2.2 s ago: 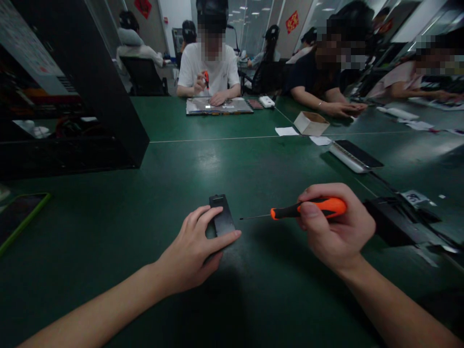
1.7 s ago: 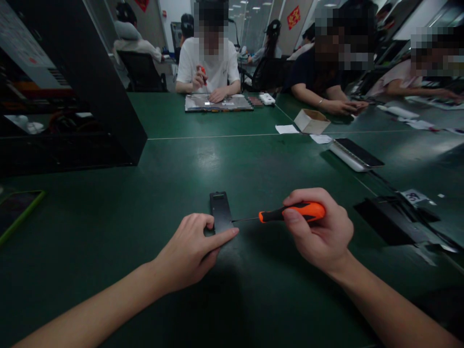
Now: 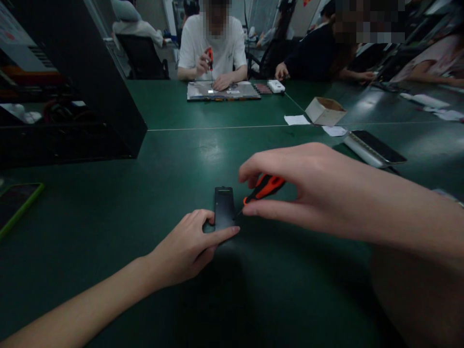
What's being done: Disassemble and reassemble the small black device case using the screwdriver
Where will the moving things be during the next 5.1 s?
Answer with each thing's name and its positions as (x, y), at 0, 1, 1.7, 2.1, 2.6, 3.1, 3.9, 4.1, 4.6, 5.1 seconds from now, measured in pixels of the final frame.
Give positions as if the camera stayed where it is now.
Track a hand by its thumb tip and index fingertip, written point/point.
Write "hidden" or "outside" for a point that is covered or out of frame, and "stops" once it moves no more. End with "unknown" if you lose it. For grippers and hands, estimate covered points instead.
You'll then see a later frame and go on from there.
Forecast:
orange and black screwdriver: (254, 195) (254, 198) (255, 202) (254, 204) (257, 203) (258, 198) (247, 188) (246, 189) (245, 190) (244, 192)
right hand: (250, 204)/(241, 192) (248, 190)/(249, 183) (260, 205)/(231, 188) (259, 204)/(230, 191) (258, 205)/(233, 191) (257, 202)/(242, 191) (254, 189)/(247, 193) (254, 191)/(247, 195) (248, 193)/(245, 197) (245, 191)/(242, 196)

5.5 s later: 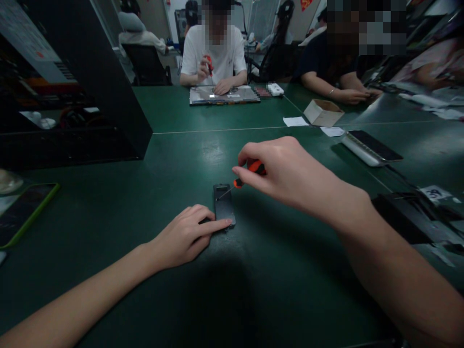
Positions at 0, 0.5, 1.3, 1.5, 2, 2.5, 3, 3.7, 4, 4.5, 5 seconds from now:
orange and black screwdriver: (241, 180) (239, 180) (242, 173) (240, 174) (234, 177) (232, 181) (230, 184) (233, 188) (235, 183) (235, 187) (224, 191)
black device case with green circuit board: (225, 208) (224, 208) (224, 207) (224, 207) (223, 208) (222, 214) (224, 209) (223, 208) (223, 209) (224, 209) (211, 204)
flat black case cover: (225, 206) (224, 206) (224, 205) (224, 205) (223, 206) (222, 213) (224, 207) (223, 206) (223, 207) (224, 207) (211, 203)
right hand: (237, 170)/(240, 169) (236, 161)/(246, 161) (241, 155)/(251, 165) (238, 156)/(250, 162) (230, 178)/(221, 165) (218, 198)/(212, 203) (232, 188)/(209, 181) (239, 188)/(208, 179) (229, 178)/(222, 164) (235, 190)/(226, 183) (226, 193)/(214, 191)

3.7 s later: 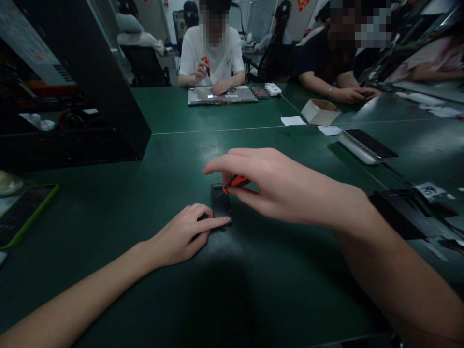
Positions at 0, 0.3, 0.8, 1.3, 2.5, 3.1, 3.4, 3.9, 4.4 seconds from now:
orange and black screwdriver: (230, 186) (232, 181) (233, 186) (222, 189) (256, 195) (256, 196) (256, 196) (256, 198) (259, 194)
black device case with green circuit board: (221, 207) (221, 207) (222, 207) (210, 203) (205, 221) stops
flat black case cover: (221, 205) (221, 205) (222, 205) (210, 201) (204, 218) stops
left hand: (207, 229)/(231, 220) (208, 229)/(231, 220) (208, 229)/(231, 220) (205, 228)/(227, 215) (210, 226)/(213, 210) stops
right hand: (236, 186)/(205, 177) (226, 176)/(219, 163) (232, 188)/(223, 182) (224, 192)/(212, 189) (254, 200)/(254, 204) (254, 199)/(253, 206) (254, 198)/(255, 206) (252, 200)/(254, 207) (254, 196)/(256, 203)

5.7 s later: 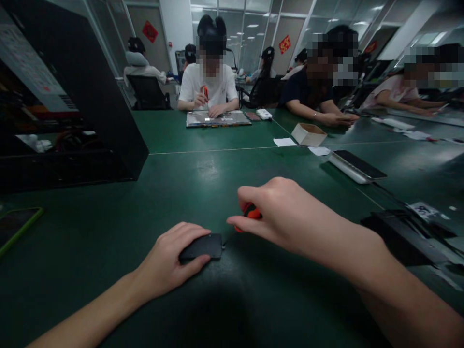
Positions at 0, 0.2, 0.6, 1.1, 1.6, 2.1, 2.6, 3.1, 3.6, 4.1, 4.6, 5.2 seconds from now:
orange and black screwdriver: (241, 221) (242, 231) (245, 228) (261, 224) (259, 227) (254, 216) (261, 249) (268, 246) (275, 240) (262, 247) (244, 253) (248, 248)
right hand: (235, 221)/(249, 219) (247, 233)/(242, 243) (239, 225)/(248, 225) (270, 226)/(254, 235) (266, 230)/(254, 240) (250, 224)/(247, 224) (260, 254)/(252, 250) (270, 252)/(261, 247) (275, 248)/(265, 240) (260, 252)/(252, 246) (239, 259)/(236, 256) (242, 256)/(240, 252)

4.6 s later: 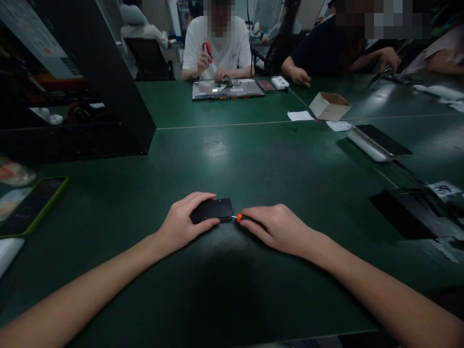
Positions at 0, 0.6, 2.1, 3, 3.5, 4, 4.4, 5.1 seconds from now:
orange and black screwdriver: (246, 218) (250, 215) (236, 219) (243, 218) (243, 197) (245, 195) (193, 228) (193, 228)
black device case with green circuit board: (212, 212) (212, 208) (213, 210) (213, 210) (213, 210) (213, 210) (212, 211) (369, 143)
flat black case cover: (212, 209) (212, 205) (213, 206) (201, 191) (195, 192) stops
left hand: (218, 218)/(217, 199) (215, 215)/(212, 198) (217, 217)/(215, 200) (201, 192)/(205, 192) (197, 184)/(194, 192) (190, 184)/(193, 184) (194, 186)/(194, 189) (194, 185)/(196, 181)
right hand: (242, 223)/(239, 221) (244, 220)/(243, 218) (228, 229)/(238, 226) (237, 225)/(242, 221) (246, 199)/(245, 189) (246, 199)/(247, 196) (218, 225)/(215, 195) (365, 149)/(380, 140)

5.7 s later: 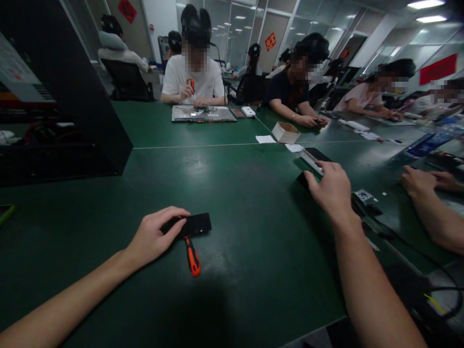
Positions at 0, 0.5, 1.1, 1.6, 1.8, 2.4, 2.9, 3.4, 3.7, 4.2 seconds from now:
flat black case cover: (188, 225) (198, 248) (322, 174) (312, 176) (312, 175) (311, 177) (313, 179) stops
left hand: (185, 221)/(191, 216) (195, 254)/(201, 250) (189, 236)/(198, 234) (190, 235)/(197, 236) (190, 236)/(197, 235) (192, 237)/(198, 236) (191, 239)/(198, 239) (192, 239)/(199, 239) (192, 241)/(199, 241) (176, 222)/(189, 222)
right hand: (303, 171)/(309, 162) (200, 251)/(181, 247) (324, 172)/(326, 168) (311, 178)/(315, 175) (311, 178)/(313, 176) (311, 177)/(308, 174) (314, 181)/(308, 176) (314, 181)/(309, 175) (316, 182)/(312, 178) (352, 187)/(349, 185)

